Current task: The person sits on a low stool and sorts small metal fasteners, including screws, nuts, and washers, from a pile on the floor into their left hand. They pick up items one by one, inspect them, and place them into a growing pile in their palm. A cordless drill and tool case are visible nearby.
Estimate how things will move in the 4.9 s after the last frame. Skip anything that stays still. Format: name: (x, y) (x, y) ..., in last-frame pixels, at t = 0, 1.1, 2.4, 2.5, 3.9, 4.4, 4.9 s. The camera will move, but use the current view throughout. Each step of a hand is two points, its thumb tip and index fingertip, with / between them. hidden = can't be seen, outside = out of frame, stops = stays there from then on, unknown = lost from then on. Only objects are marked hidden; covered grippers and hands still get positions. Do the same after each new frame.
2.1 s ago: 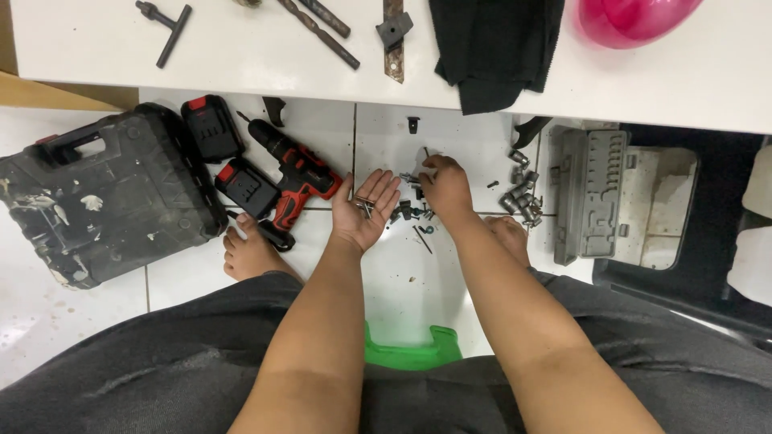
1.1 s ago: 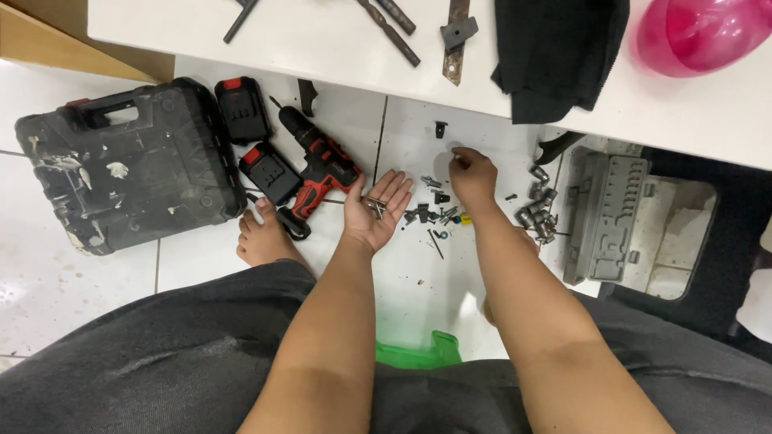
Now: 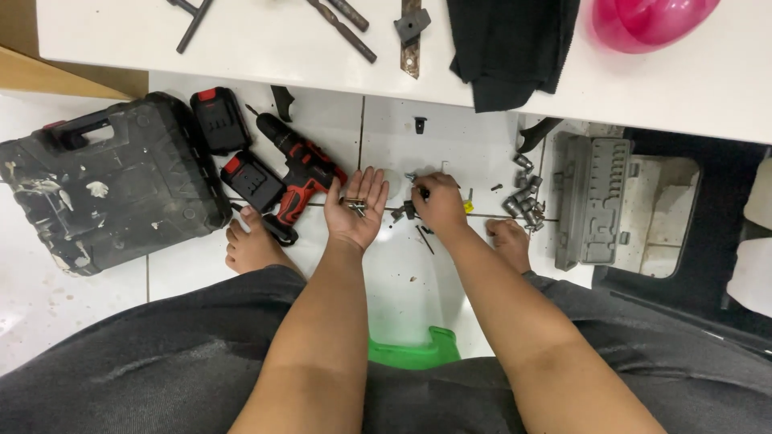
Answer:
handful of small metal fasteners: (356, 206) (356, 202) (373, 205) (370, 205) (365, 186) (363, 195) (363, 197)
left hand: (335, 177)/(358, 172) (344, 173)/(367, 163) (360, 173)/(389, 172) (359, 173)/(389, 172) (347, 155)/(374, 147) (345, 164)/(371, 159) (350, 165)/(372, 163)
right hand: (414, 187)/(415, 182) (359, 210)/(360, 208) (428, 203)/(429, 200) (428, 202)/(430, 200) (369, 196)/(369, 192) (425, 209)/(428, 199) (418, 218)/(420, 218)

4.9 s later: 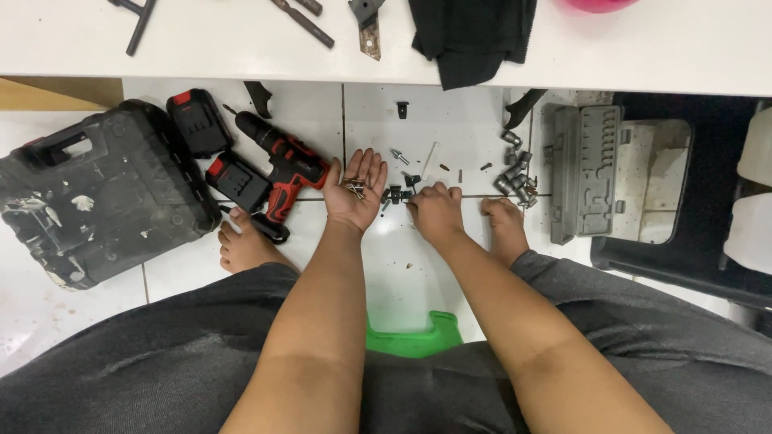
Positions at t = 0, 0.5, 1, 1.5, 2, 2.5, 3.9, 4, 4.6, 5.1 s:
long thin dark pin: (414, 222) (414, 222) (414, 222) (414, 222) (414, 222) (414, 222) (404, 166) (386, 160) (353, 185) hidden
left hand: (337, 157)/(360, 153) (349, 156)/(375, 153) (347, 154)/(365, 156) (349, 156)/(368, 156) (351, 157)/(370, 158) (355, 157)/(376, 157) (348, 159)/(362, 162) (343, 157)/(361, 155) (333, 162)/(354, 161) (339, 161)/(364, 164)
right hand: (412, 205)/(413, 205) (362, 191)/(365, 186) (423, 208)/(421, 199) (432, 197)/(433, 192) (432, 209)/(433, 206) (397, 178)/(398, 175) (405, 167)/(405, 162) (398, 152)/(396, 146) (399, 168)/(400, 163) (417, 190)/(419, 181)

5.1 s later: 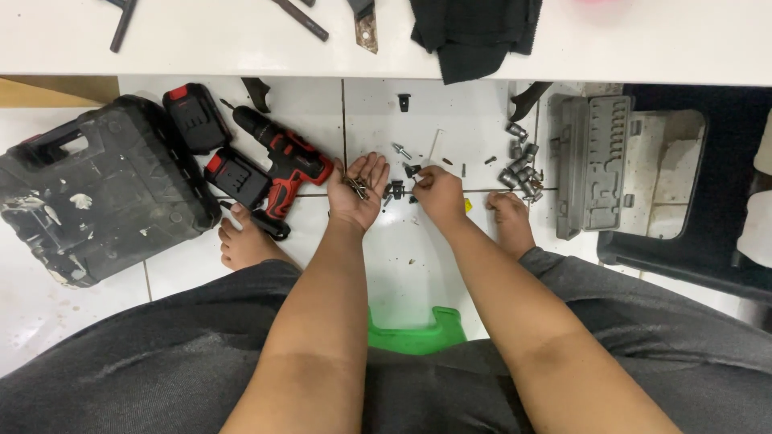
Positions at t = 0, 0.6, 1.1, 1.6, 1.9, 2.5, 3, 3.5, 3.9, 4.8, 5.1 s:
handful of small metal fasteners: (357, 187) (357, 177) (352, 185) (347, 191) (360, 189) (362, 183) (357, 190) (364, 189) (368, 191) (381, 188) (382, 191)
left hand: (338, 157)/(363, 161) (345, 149)/(367, 150) (333, 155)/(352, 157) (329, 161)/(346, 162) (340, 159)/(361, 158) (345, 152)/(361, 155) (339, 159)/(355, 162) (348, 157)/(365, 162) (353, 156)/(371, 164) (372, 154)/(388, 163) (370, 156)/(386, 165)
right hand: (418, 186)/(420, 177) (367, 183)/(369, 177) (416, 172)/(418, 171) (409, 188)/(407, 178) (394, 166)/(390, 153) (401, 174)/(399, 163) (412, 220)/(410, 215) (357, 194)/(356, 181) (442, 177)/(448, 163) (404, 177)/(405, 165) (443, 193)/(441, 178)

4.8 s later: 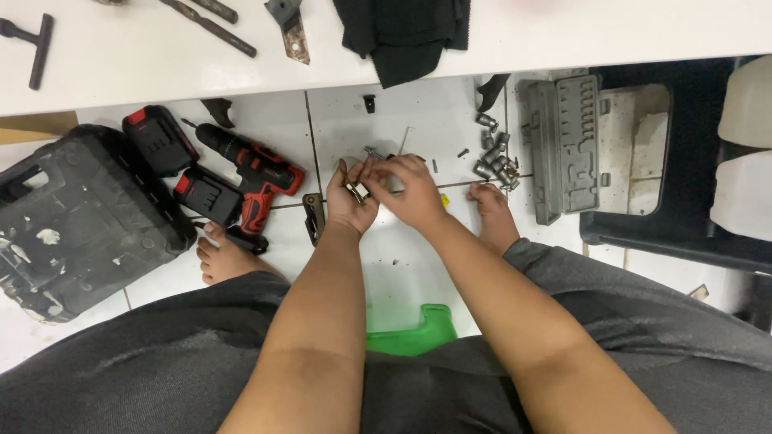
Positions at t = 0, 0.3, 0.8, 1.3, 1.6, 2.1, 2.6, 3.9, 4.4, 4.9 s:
left hand: (342, 158)/(359, 166) (339, 161)/(356, 169) (336, 163)/(354, 170) (336, 164)/(354, 169) (338, 162)/(355, 169) (330, 168)/(349, 173) (331, 168)/(351, 170) (327, 169)/(348, 172) (334, 168)/(352, 176) (325, 171)/(343, 177)
right hand: (372, 180)/(372, 168) (419, 191)/(415, 176) (427, 197)/(425, 190) (372, 188)/(369, 176) (389, 165)/(381, 154) (402, 210)/(400, 203) (381, 194)/(384, 182) (398, 207)/(402, 196) (377, 172)/(376, 163) (405, 180)/(410, 172)

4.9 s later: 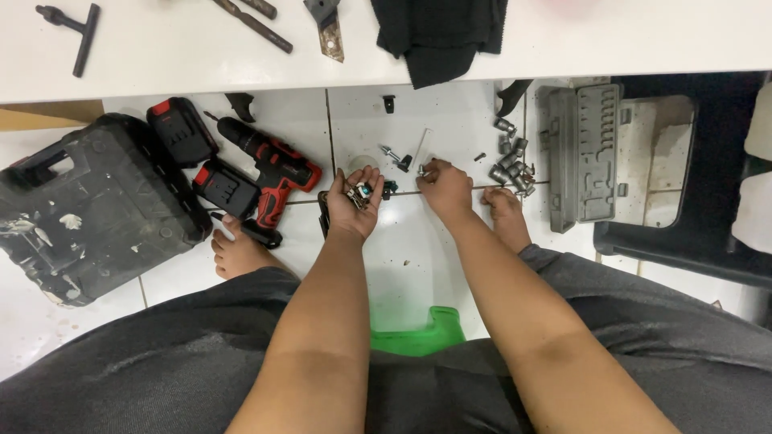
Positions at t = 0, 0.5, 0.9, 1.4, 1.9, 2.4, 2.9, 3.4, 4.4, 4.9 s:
handful of small metal fasteners: (359, 193) (359, 190) (356, 195) (349, 196) (343, 196) (348, 196) (364, 194) (367, 194) (380, 198) (381, 195)
silver stud bolt: (421, 172) (371, 165) (358, 191) hidden hidden hidden hidden hidden hidden hidden
left hand: (341, 166)/(359, 173) (337, 164)/(359, 168) (342, 167)/(363, 170) (329, 169)/(348, 174) (324, 172)/(343, 177) (329, 170)/(347, 176) (347, 166)/(365, 173) (352, 165)/(371, 172) (368, 166)/(390, 176) (368, 164)/(390, 174)
right hand: (420, 180)/(425, 171) (374, 179)/(372, 162) (363, 194)/(359, 184) (406, 171)/(406, 167) (419, 168)/(419, 163) (441, 169)/(443, 163) (449, 177)/(456, 167) (431, 179)/(431, 172) (448, 213)/(452, 202) (409, 194)/(406, 174)

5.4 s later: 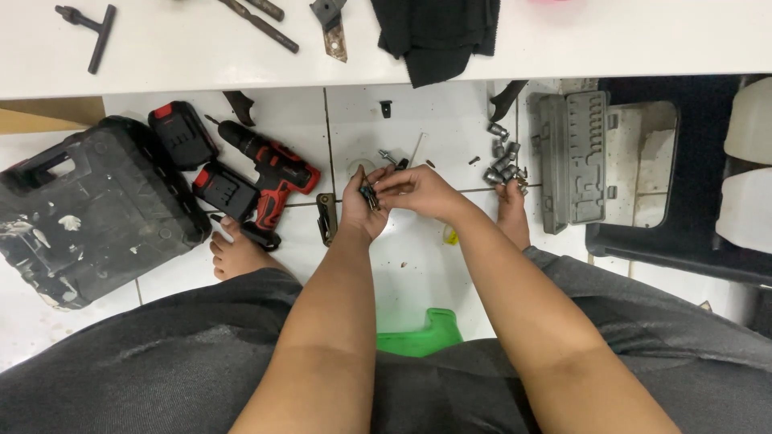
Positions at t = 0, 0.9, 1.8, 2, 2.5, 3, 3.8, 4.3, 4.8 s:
handful of small metal fasteners: (369, 195) (377, 195) (368, 198) (367, 199) (357, 203) (360, 202) (347, 203) (355, 198) (354, 199)
white plastic stick: (416, 148) (416, 148) (416, 148) (416, 148) (416, 148) (416, 148) (397, 154) (358, 175) (339, 199)
left hand: (362, 165)/(381, 170) (369, 165)/(388, 175) (361, 169)/(374, 177) (357, 169)/(376, 179) (347, 173)/(364, 181) (350, 172)/(369, 181) (332, 175)/(353, 179) (340, 170)/(362, 174) (335, 172)/(353, 175)
right hand: (380, 204)/(375, 187) (471, 164)/(469, 154) (361, 200)/(360, 184) (395, 159)/(395, 153) (442, 162)/(444, 158) (461, 157)/(465, 152) (397, 160)/(403, 154) (355, 183)/(351, 176) (351, 183)/(355, 175)

